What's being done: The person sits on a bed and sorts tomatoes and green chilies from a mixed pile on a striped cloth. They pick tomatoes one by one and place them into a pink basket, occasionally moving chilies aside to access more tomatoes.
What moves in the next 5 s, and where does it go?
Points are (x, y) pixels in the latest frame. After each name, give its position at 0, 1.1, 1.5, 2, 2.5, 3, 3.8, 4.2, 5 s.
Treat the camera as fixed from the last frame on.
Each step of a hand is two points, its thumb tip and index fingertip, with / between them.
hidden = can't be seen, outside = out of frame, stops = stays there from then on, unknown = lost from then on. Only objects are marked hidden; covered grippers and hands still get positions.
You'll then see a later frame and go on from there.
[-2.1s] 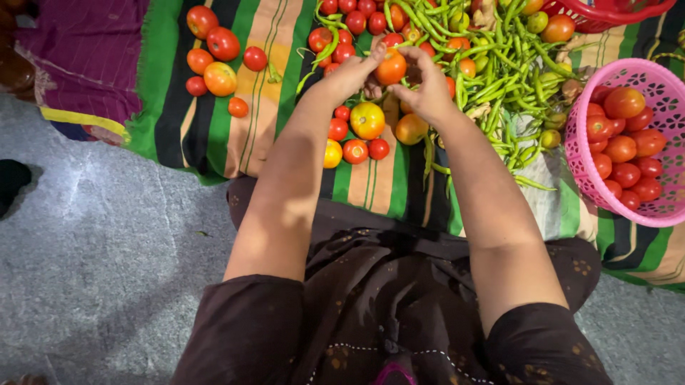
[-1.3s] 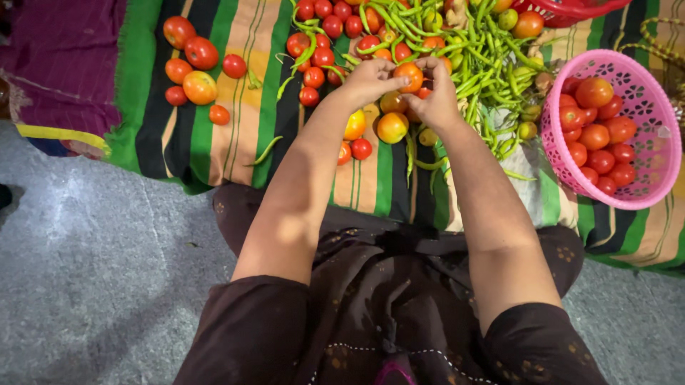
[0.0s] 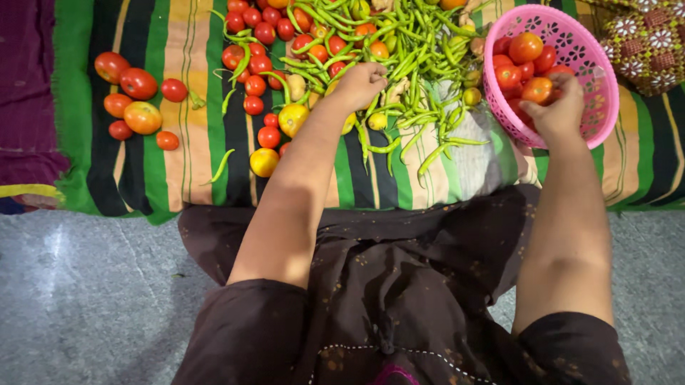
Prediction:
orange-red tomato: (537, 91) (541, 73) (540, 72) (550, 76) stops
left hand: (386, 82)/(385, 72) (365, 78)/(366, 67) (329, 66)/(325, 59) (296, 72)/(291, 64) (295, 82)/(292, 64) (294, 84)/(282, 38) (288, 78)/(283, 60) (256, 83)/(254, 65) (257, 75)/(256, 52)
right hand: (521, 103)/(552, 78) (538, 87)/(554, 65) (533, 68)/(551, 50) (423, 70)/(429, 52) (386, 84)/(386, 64) (369, 86)/(362, 80) (370, 80)/(359, 61) (367, 89)/(361, 61) (367, 88)/(363, 58)

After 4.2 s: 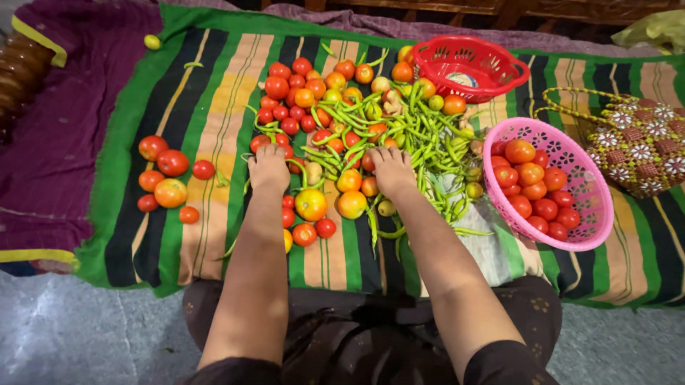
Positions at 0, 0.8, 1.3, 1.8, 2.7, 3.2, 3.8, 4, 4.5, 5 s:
small red tomato: hidden hidden hidden (294, 146) (331, 144) (334, 141) (324, 142) (323, 144) (337, 145) (347, 142)
large red tomato: (172, 163) (172, 163) (172, 163) (172, 163) (172, 163) (172, 163) (172, 163) (172, 163) (180, 162) (210, 121)
left hand: (281, 162)/(281, 149) (283, 157)/(284, 139) (285, 175)/(277, 150) (301, 160)/(286, 128) (329, 151)/(330, 142) (318, 136)/(322, 135) (198, 168)/(188, 145) (194, 176)/(180, 145) (197, 175)/(176, 157) (219, 121)/(203, 112)
right hand: (375, 172)/(371, 150) (375, 171)/(372, 148) (377, 160)/(369, 150) (350, 164)/(348, 147) (334, 159)/(337, 132) (331, 156)/(339, 130) (317, 154)/(330, 131) (317, 157)/(330, 134) (330, 155)/(344, 133) (340, 154)/(355, 131)

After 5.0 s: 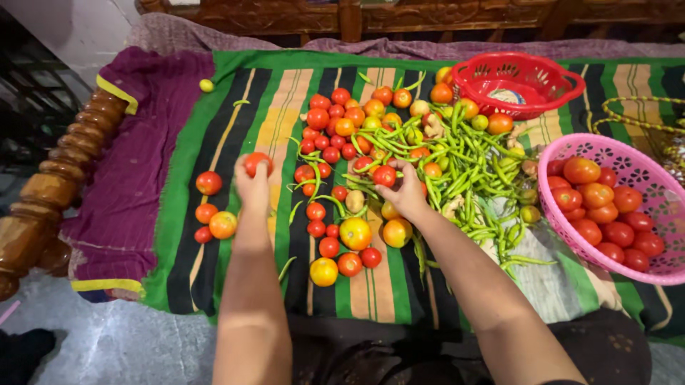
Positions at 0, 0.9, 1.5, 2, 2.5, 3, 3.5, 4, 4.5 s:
small red tomato: (384, 176) (447, 183) (481, 184) (579, 197) (573, 218) (571, 221) (566, 225) stops
large red tomato: (257, 165) (412, 172) (457, 175) (496, 180) (503, 182) (523, 173) (552, 177) (560, 178) (559, 178)
left hand: (264, 161)/(250, 153) (419, 185)/(411, 160) (465, 190)/(448, 161) (502, 197)/(486, 167) (508, 199)/(494, 167) (527, 193)/(515, 158) (548, 197)/(548, 160) stops
right hand: (377, 188)/(392, 166) (440, 190)/(441, 171) (472, 190)/(473, 170) (562, 205)/(604, 188) (564, 229)/(587, 209) (574, 235)/(575, 207) (567, 237)/(576, 216) stops

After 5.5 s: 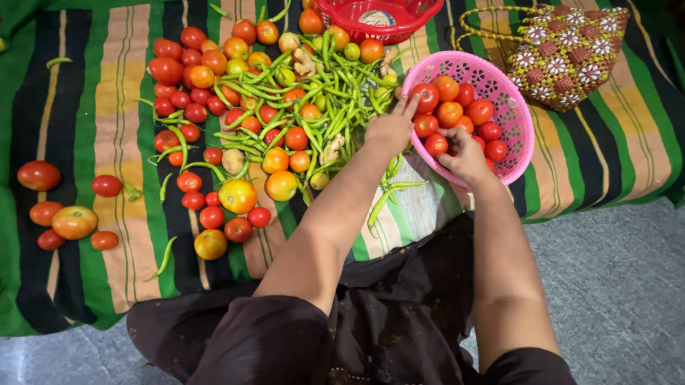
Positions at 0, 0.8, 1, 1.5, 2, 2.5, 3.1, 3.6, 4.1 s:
small red tomato: (436, 144) (416, 129) stops
red oval tomato: (189, 76) (189, 76) (189, 76) (189, 76) (189, 76) (189, 76) (189, 76) (176, 81) (194, 83)
left hand: (411, 128)/(416, 95) (356, 124)/(355, 101) (315, 121)/(313, 101) (212, 139)/(202, 121) (187, 145)/(174, 131) (180, 121)/(156, 101) (179, 96)/(139, 78) (179, 84)/(151, 74) (198, 87)/(154, 64)
right hand: (437, 157)/(442, 135) (414, 138)/(415, 125) (368, 147)/(366, 135) (316, 160)/(310, 147) (266, 151)/(270, 129) (265, 154)/(269, 131) stops

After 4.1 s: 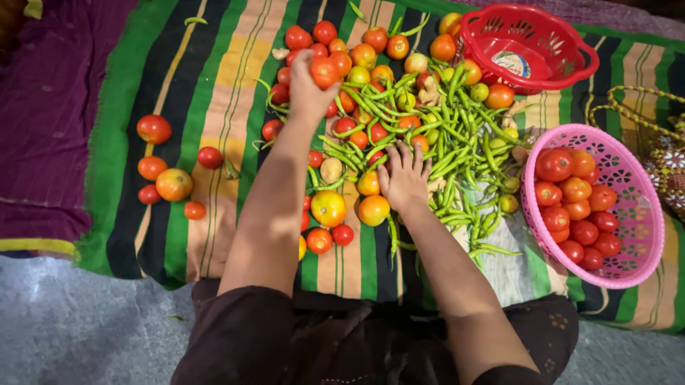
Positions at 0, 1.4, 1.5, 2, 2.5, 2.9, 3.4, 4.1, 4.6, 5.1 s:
orange-red tomato: (576, 189) (576, 189) (576, 189) (576, 189) (576, 189) (576, 189) (576, 189) (576, 189) (581, 190) (621, 156)
red oval tomato: (324, 72) (402, 123) (408, 124) (467, 129) (618, 144) (595, 139) (579, 141) (565, 139) stops
left hand: (338, 83)/(310, 53) (404, 142)/(396, 104) (404, 143)/(401, 107) (438, 158)/(444, 118) (464, 170)/(463, 143) stops
right hand: (379, 169)/(390, 147) (406, 139)/(420, 113) (407, 139)/(422, 113) (457, 140)/(484, 120) (603, 143)/(643, 134) (591, 135)/(620, 136) (594, 156)/(602, 141) (594, 168)/(583, 129) (567, 202)/(583, 179) (610, 171)/(638, 145)

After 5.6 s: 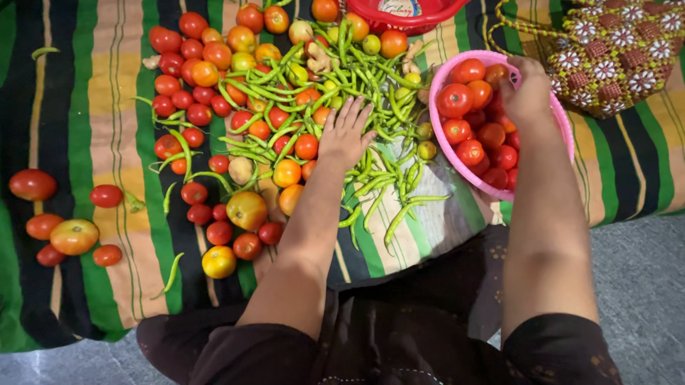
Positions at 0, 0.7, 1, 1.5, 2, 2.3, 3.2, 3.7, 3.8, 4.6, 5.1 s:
round orange-red tomato: (306, 147) (306, 147) (306, 147) (306, 147) (306, 147) (306, 148) (303, 158) (302, 155) (303, 155) (435, 82) (525, 97)
left hand: (373, 133)/(368, 105) (303, 126)/(292, 105) (274, 137)/(261, 116) (276, 137)/(264, 114) (276, 137)/(265, 115) (278, 137)/(266, 115) (275, 144)/(261, 119) (275, 141)/(261, 118) (275, 141)/(260, 119) (336, 126)/(316, 94) (336, 131)/(327, 105)
right hand: (506, 78)/(510, 59) (338, 134)/(341, 118) (321, 146)/(326, 126) (321, 147)/(323, 129) (295, 161)/(299, 134) (295, 162)/(300, 136) (295, 170)/(297, 143) (294, 168)/(296, 142) (294, 169)/(296, 142) (428, 91)/(450, 68) (506, 106)/(543, 85)

